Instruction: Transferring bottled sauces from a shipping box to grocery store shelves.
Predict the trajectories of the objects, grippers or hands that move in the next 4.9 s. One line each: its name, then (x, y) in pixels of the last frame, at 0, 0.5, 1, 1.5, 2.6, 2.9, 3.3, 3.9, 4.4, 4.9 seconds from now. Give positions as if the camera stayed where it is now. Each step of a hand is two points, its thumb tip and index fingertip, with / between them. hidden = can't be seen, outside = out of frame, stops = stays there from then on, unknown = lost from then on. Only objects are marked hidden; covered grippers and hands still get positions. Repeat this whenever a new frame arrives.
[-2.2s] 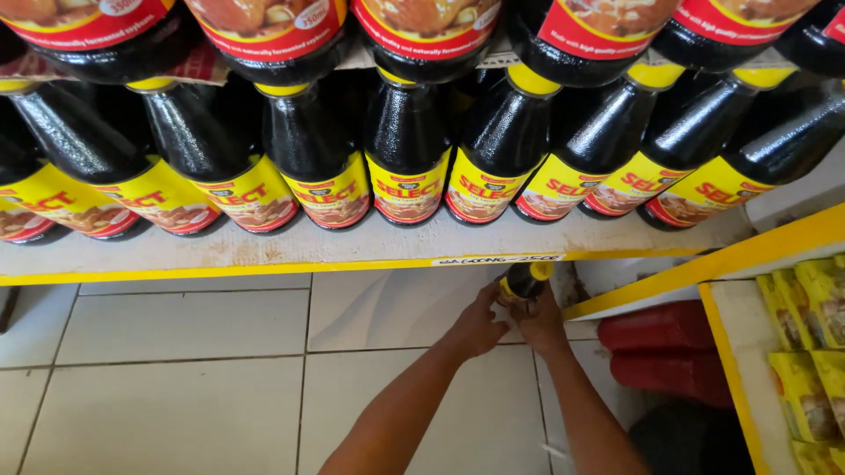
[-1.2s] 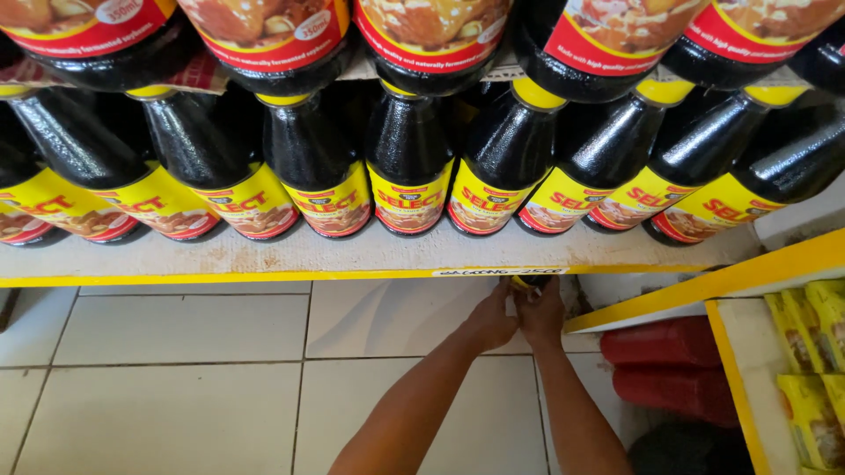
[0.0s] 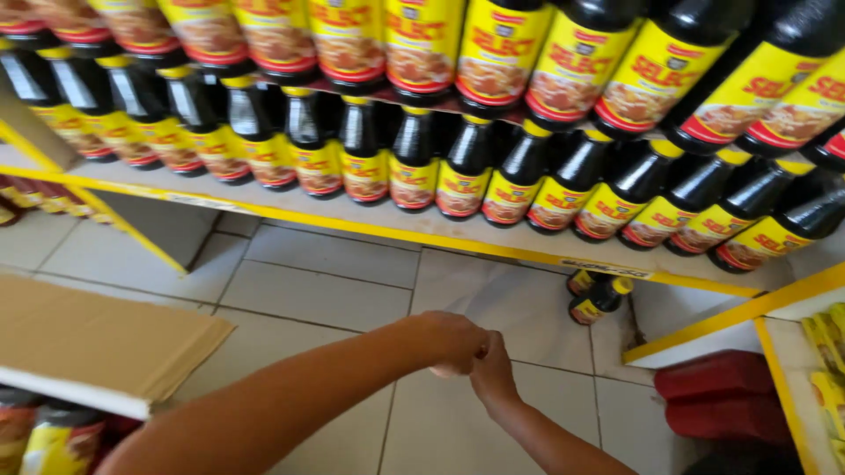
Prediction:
dark soy sauce bottle with yellow cap and label: hidden hidden hidden outside outside (9, 457) (113, 329) (293, 286) (418, 310) (479, 311)
left hand: (465, 360)/(479, 340) (176, 439)/(215, 367) outside outside outside/(131, 452) outside/(120, 423) outside/(85, 388) (311, 363)/(277, 304) (426, 362)/(394, 318) (487, 354)/(466, 316)
right hand: (461, 345)/(479, 337) (313, 381)/(318, 356) outside (48, 454)/outside (21, 456)/outside (73, 436)/outside (104, 404)/(116, 322) (286, 340)/(283, 301) (415, 356)/(414, 319) (473, 344)/(480, 309)

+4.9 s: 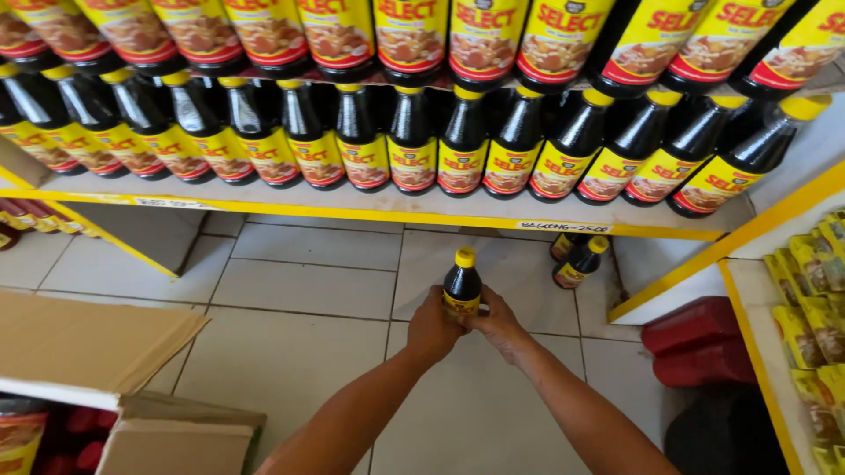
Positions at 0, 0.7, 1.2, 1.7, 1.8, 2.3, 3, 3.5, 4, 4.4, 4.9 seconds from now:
dark soy sauce bottle with yellow cap and label: (461, 286) (501, 258) (506, 259) hidden hidden hidden hidden (547, 241) stops
left hand: (471, 326)/(448, 292) (501, 288)/(483, 261) (500, 280)/(490, 258) (514, 275)/(516, 266) (515, 271)/(518, 262) (520, 264)/(521, 258) (510, 268)/(505, 266) (444, 296)/(436, 290) (130, 425)/(186, 389) outside outside
right hand: (457, 318)/(462, 286) (496, 288)/(506, 263) (508, 278)/(516, 254) (521, 260)/(529, 257) (526, 257)/(531, 258) (538, 255)/(538, 256) (512, 267)/(508, 266) (424, 299)/(411, 298) (206, 403)/(204, 383) outside outside

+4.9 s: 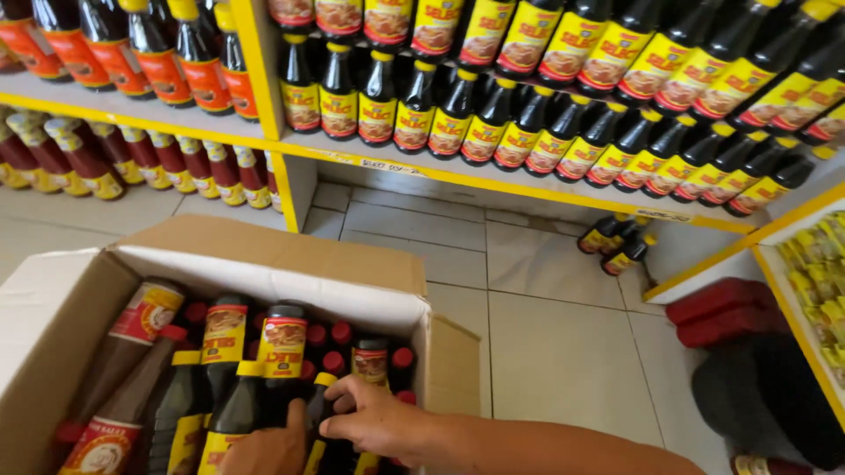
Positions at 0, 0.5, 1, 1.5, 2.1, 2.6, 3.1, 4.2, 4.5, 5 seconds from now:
dark soy sauce bottle with yellow cap and label: (314, 425) (324, 381) (600, 320) (633, 303) (620, 282) (616, 279) (617, 271) (626, 252) (626, 249) (626, 258)
left hand: (299, 441)/(296, 401) (330, 433)/(294, 342) (603, 345)/(573, 294) (631, 336)/(609, 305) (613, 308)/(597, 280) (606, 301)/(593, 274) (604, 290)/(593, 264) (616, 281)/(598, 261) (615, 280)/(599, 261) (616, 308)/(600, 292)
right hand: (323, 427)/(329, 398) (430, 400)/(409, 349) (611, 368)/(585, 318) (623, 335)/(632, 301) (604, 309)/(622, 284) (604, 300)/(624, 277) (605, 288)/(625, 268) (612, 281)/(620, 271) (611, 281)/(616, 269) (602, 308)/(605, 296)

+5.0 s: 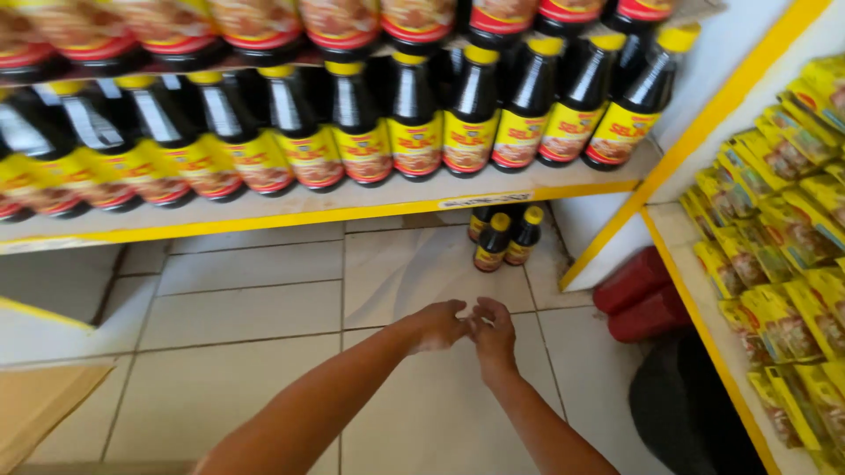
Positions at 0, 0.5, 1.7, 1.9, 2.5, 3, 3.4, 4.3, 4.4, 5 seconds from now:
dark soy sauce bottle with yellow cap and label: hidden hidden outside outside outside outside outside (359, 328) (367, 319) (404, 306)
left hand: (470, 324)/(463, 301) (230, 473)/(270, 404) outside outside outside outside outside (375, 350)/(351, 316) (382, 346)/(359, 313) (412, 327)/(393, 300)
right hand: (473, 319)/(479, 299) (302, 423)/(296, 396) outside outside outside outside outside (380, 360)/(388, 319) (386, 352)/(394, 312) (421, 332)/(428, 299)

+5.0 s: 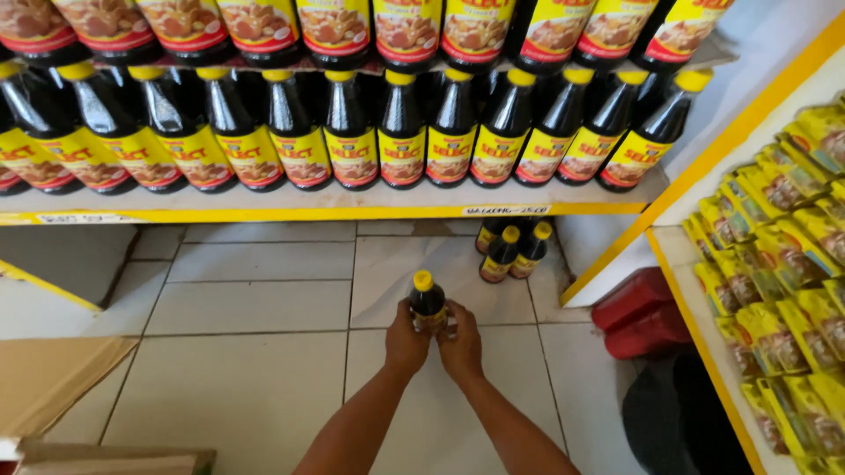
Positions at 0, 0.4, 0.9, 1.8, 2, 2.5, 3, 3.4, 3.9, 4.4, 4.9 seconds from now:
dark soy sauce bottle with yellow cap and label: (426, 303) (435, 300) (439, 294) (452, 257) (453, 254) (464, 242) stops
left hand: (430, 325)/(412, 298) (431, 323)/(417, 294) (437, 315)/(421, 286) (453, 291)/(433, 265) (455, 288)/(435, 261) (463, 270)/(449, 248) (466, 258)/(448, 236) (466, 261)/(452, 241) (416, 339)/(412, 330) (222, 431)/(249, 379) outside
right hand: (439, 330)/(447, 299) (446, 324)/(454, 296) (447, 317)/(456, 289) (452, 289)/(453, 270) (453, 286)/(455, 268) (459, 273)/(464, 254) (448, 275)/(460, 247) (448, 278)/(455, 256) (399, 335)/(398, 321) (291, 446)/(281, 427) outside

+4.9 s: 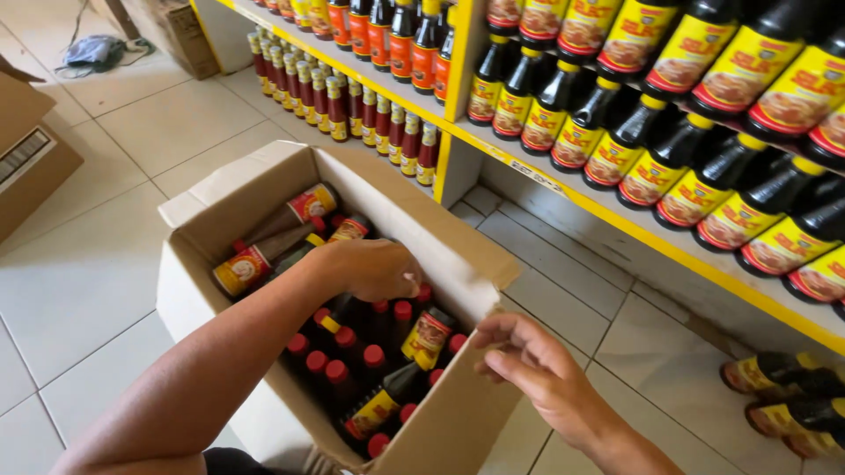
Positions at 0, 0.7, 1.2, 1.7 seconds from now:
dark soy sauce bottle with yellow cap and label: (386, 279) (352, 272) (361, 287) (382, 244)
left hand: (416, 297)/(421, 289) (422, 320)/(407, 305) (416, 338)/(409, 327) (429, 295)/(436, 292)
right hand: (495, 354)/(480, 331) (381, 256)/(362, 245) (403, 284)/(389, 262) (431, 278)/(425, 229)

